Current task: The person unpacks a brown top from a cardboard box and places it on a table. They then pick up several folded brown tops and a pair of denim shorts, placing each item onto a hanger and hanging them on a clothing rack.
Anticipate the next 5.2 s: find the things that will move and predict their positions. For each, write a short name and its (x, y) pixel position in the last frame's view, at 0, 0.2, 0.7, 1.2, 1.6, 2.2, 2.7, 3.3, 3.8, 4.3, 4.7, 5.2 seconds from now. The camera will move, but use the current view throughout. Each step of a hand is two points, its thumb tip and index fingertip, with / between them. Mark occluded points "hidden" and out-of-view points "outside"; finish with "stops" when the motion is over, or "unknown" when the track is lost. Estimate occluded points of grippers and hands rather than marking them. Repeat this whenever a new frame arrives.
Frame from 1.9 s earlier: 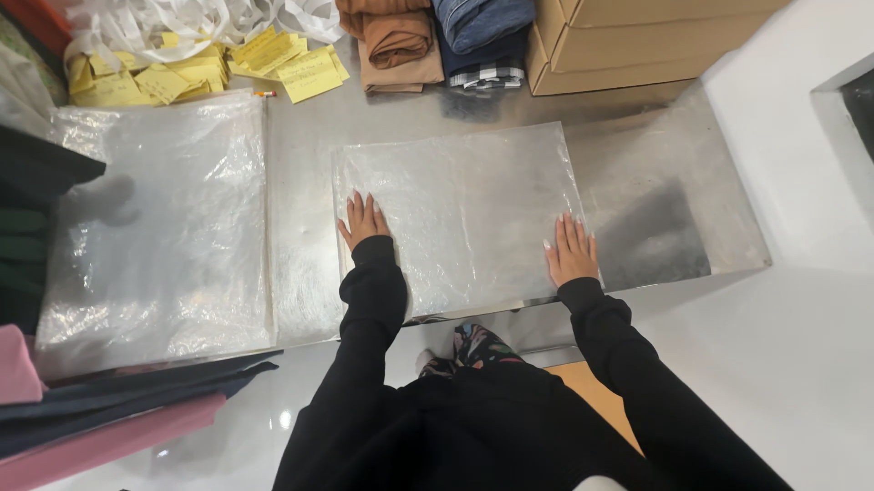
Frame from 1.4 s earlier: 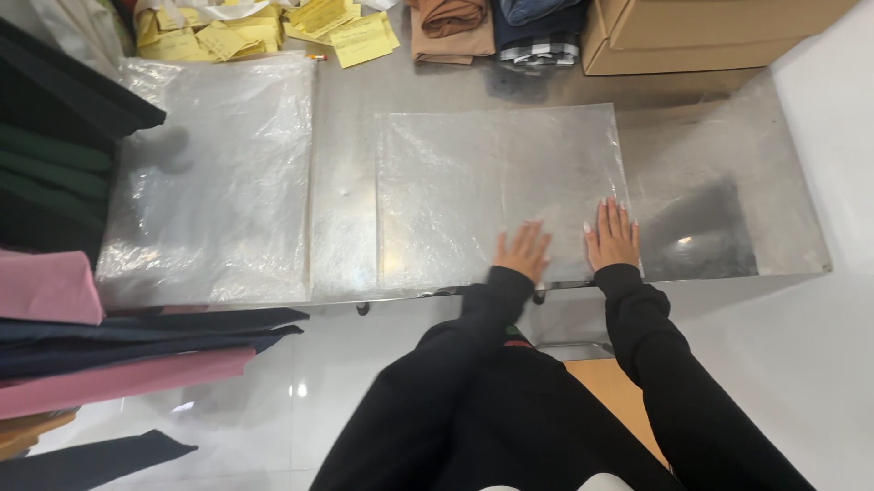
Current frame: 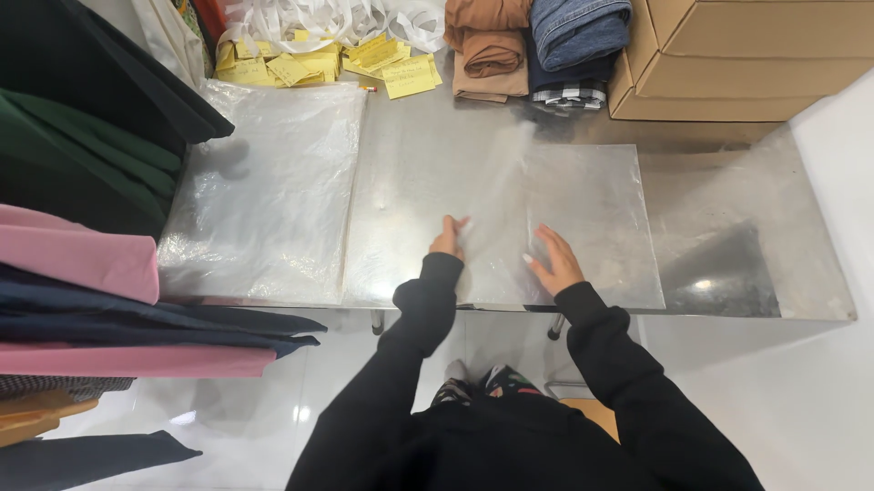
clear plastic bag: (553, 222) (575, 237) (538, 313) (452, 342) (405, 331) (375, 230) (341, 179) (304, 165) (301, 171) (293, 158) (288, 156) (273, 173)
left hand: (454, 252)/(457, 233) (473, 271)/(477, 258) (461, 335)/(462, 318) (377, 365)/(366, 348) (328, 325)/(317, 322) (331, 221)/(326, 223) (285, 128)/(285, 125) (218, 148)/(218, 129) (214, 135)/(209, 127) (206, 124)/(202, 122) (214, 127)/(211, 125) (229, 140)/(228, 138)
right hand: (526, 259)/(534, 230) (547, 237)/(593, 188) (552, 306)/(560, 246) (507, 308)/(507, 299) (479, 244)/(471, 234) (448, 205)/(460, 171) (419, 144)/(444, 111) (385, 130)/(392, 109) (410, 145)/(412, 142) (411, 142)/(413, 141) (397, 140)/(410, 129) (330, 168)/(349, 144)

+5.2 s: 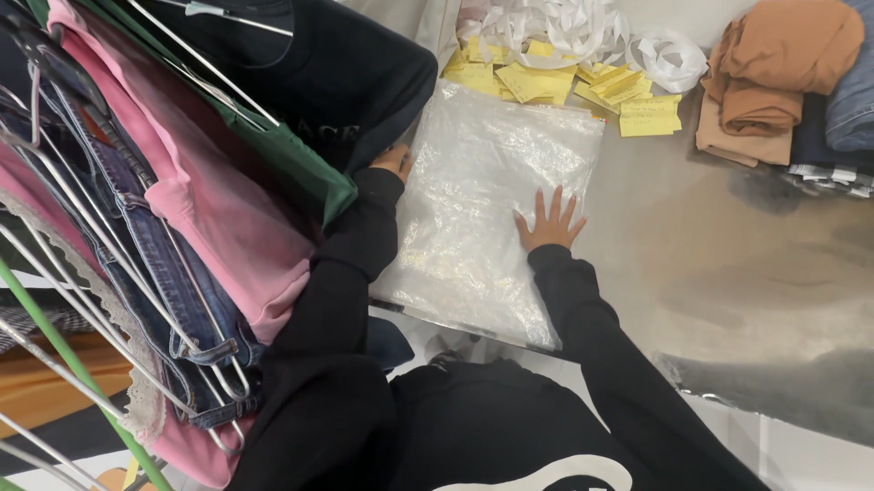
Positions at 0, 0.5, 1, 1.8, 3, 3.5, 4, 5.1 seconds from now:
left hand: (413, 160)/(411, 156) (482, 279)/(495, 251) (440, 272)/(435, 246) (490, 296)/(488, 273) (600, 255)/(599, 232) (690, 213)/(685, 207) (683, 223)/(685, 223) (691, 168)/(693, 174)
right hand: (517, 214)/(540, 191) (514, 254)/(530, 234) (494, 266)/(505, 242) (567, 351)/(578, 326) (658, 265)/(646, 250) (742, 228)/(735, 218) (830, 238)/(826, 229) (863, 138)/(829, 140)

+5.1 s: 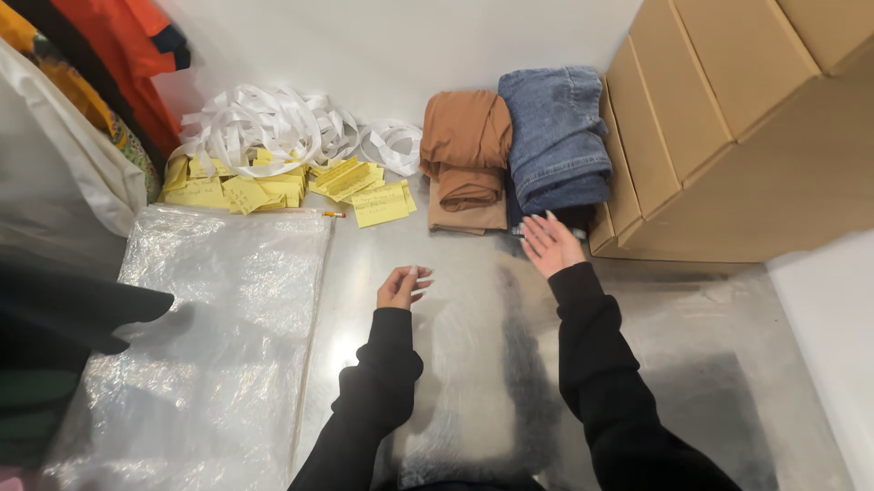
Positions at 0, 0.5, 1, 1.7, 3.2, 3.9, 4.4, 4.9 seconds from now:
brown long-sleeved top: (466, 130) (461, 131) (474, 152) (494, 315) outside outside outside outside
left hand: (416, 267)/(423, 270) (419, 255)/(426, 257) (417, 258)/(423, 259) (473, 328)/(433, 287) outside outside outside outside
right hand: (548, 215)/(535, 215) (482, 148)/(474, 172) (507, 173)/(498, 181) (539, 320)/(521, 307) outside outside outside outside

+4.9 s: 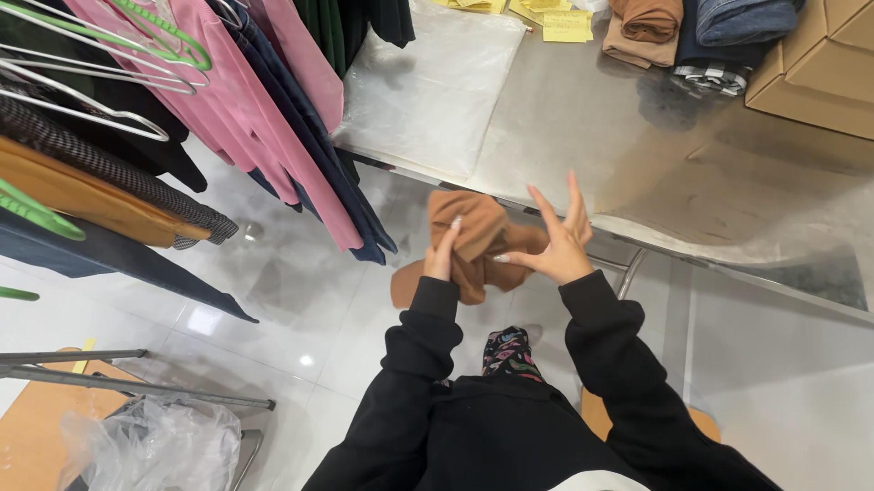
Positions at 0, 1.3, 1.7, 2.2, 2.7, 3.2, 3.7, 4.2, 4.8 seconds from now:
brown long-sleeved top: (471, 248) (512, 264) (480, 254) (387, 265) (281, 252) (244, 234) (201, 292) (205, 304) (355, 243)
green plastic hanger: hidden hidden hidden outside outside (41, 25) outside outside (237, 111)
bunch of green and white hangers: (61, 157) (61, 157) (61, 157) (61, 157) (61, 157) outside outside outside outside
left hand: (481, 200)/(452, 224) (439, 257)/(436, 246) (370, 231)/(366, 228) (285, 270)/(262, 272) (224, 197)/(215, 191) (236, 186)/(235, 183) (169, 216)/(172, 201) (209, 235)/(209, 226) (291, 201)/(290, 206)
right hand: (496, 258)/(527, 184) (565, 222)/(566, 201) (540, 183)/(538, 165) (437, 180)/(429, 163) (238, 62)/(213, 8) (171, 110)/(134, 74) (86, 179)/(48, 154) (103, 146)/(73, 125) (396, 158)/(376, 142)

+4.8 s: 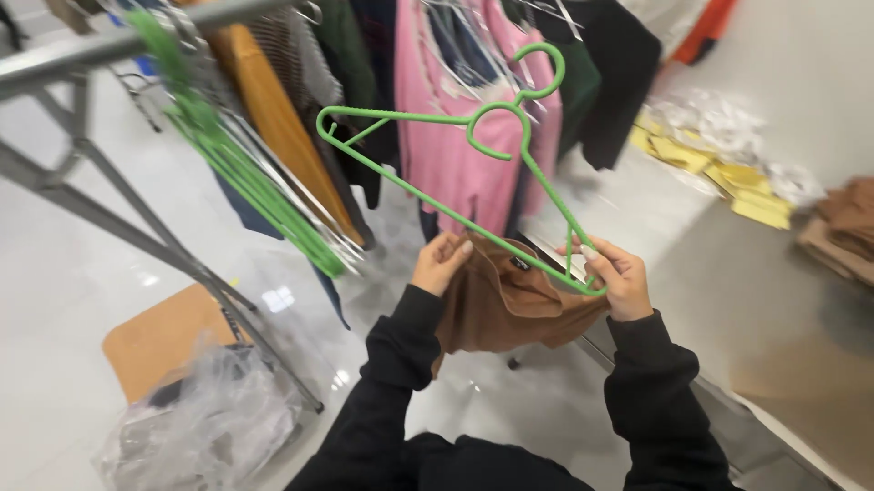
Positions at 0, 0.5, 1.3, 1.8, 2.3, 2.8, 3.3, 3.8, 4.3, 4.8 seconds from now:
brown long-sleeved top: (512, 303) (593, 394) (570, 393) (572, 365) (578, 373) (595, 373) (633, 408) (637, 397) (591, 344) (541, 331)
green plastic hanger: (478, 170) (606, 235) (751, 339) (637, 329) (654, 321) (660, 339) (710, 350) (723, 346) (613, 281) (506, 246)
left hand: (472, 246)/(467, 249) (607, 291)/(599, 294) (650, 350)/(630, 348) (613, 284)/(607, 288) (574, 281)/(571, 272) (557, 285)/(546, 265) (593, 330)/(581, 319) (602, 318)/(599, 314) (521, 266)/(518, 265) (436, 246)/(426, 241)
right hand: (590, 253)/(577, 234) (695, 340)/(676, 319) (787, 356)/(732, 369) (657, 338)/(637, 359) (723, 323)/(716, 349) (692, 332)/(703, 354) (714, 318)/(733, 342) (708, 317)/(723, 336) (702, 352)/(706, 341) (636, 286)/(643, 294)

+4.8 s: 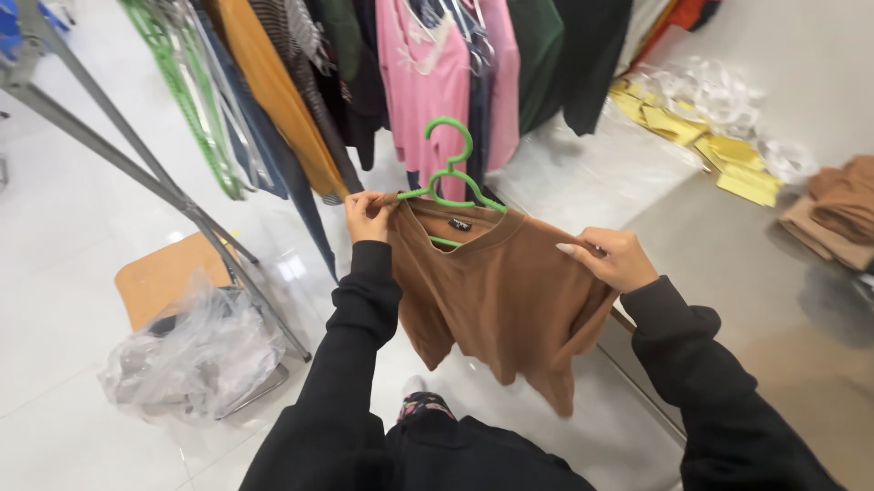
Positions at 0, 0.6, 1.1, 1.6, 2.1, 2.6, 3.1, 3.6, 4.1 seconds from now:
brown long-sleeved top: (492, 293) (446, 240) (442, 125) (448, 139) (391, 187) stops
green plastic hanger: (451, 202) (410, 119) outside outside outside hidden hidden hidden hidden
left hand: (393, 203)/(383, 197) (366, 127)/(344, 106) (393, 87)/(389, 80) (395, 98)/(395, 93) (444, 114)/(444, 109) (618, 192)/(616, 188) (702, 217)/(699, 221) (744, 184)/(739, 194) (738, 190)/(738, 201)
right hand: (567, 246)/(575, 255) (499, 184)/(510, 197) (466, 56)/(470, 76) (459, 75)/(471, 84) (501, 99)/(510, 90) (751, 272)/(743, 268) outside (827, 246)/(808, 248) (841, 222)/(814, 248)

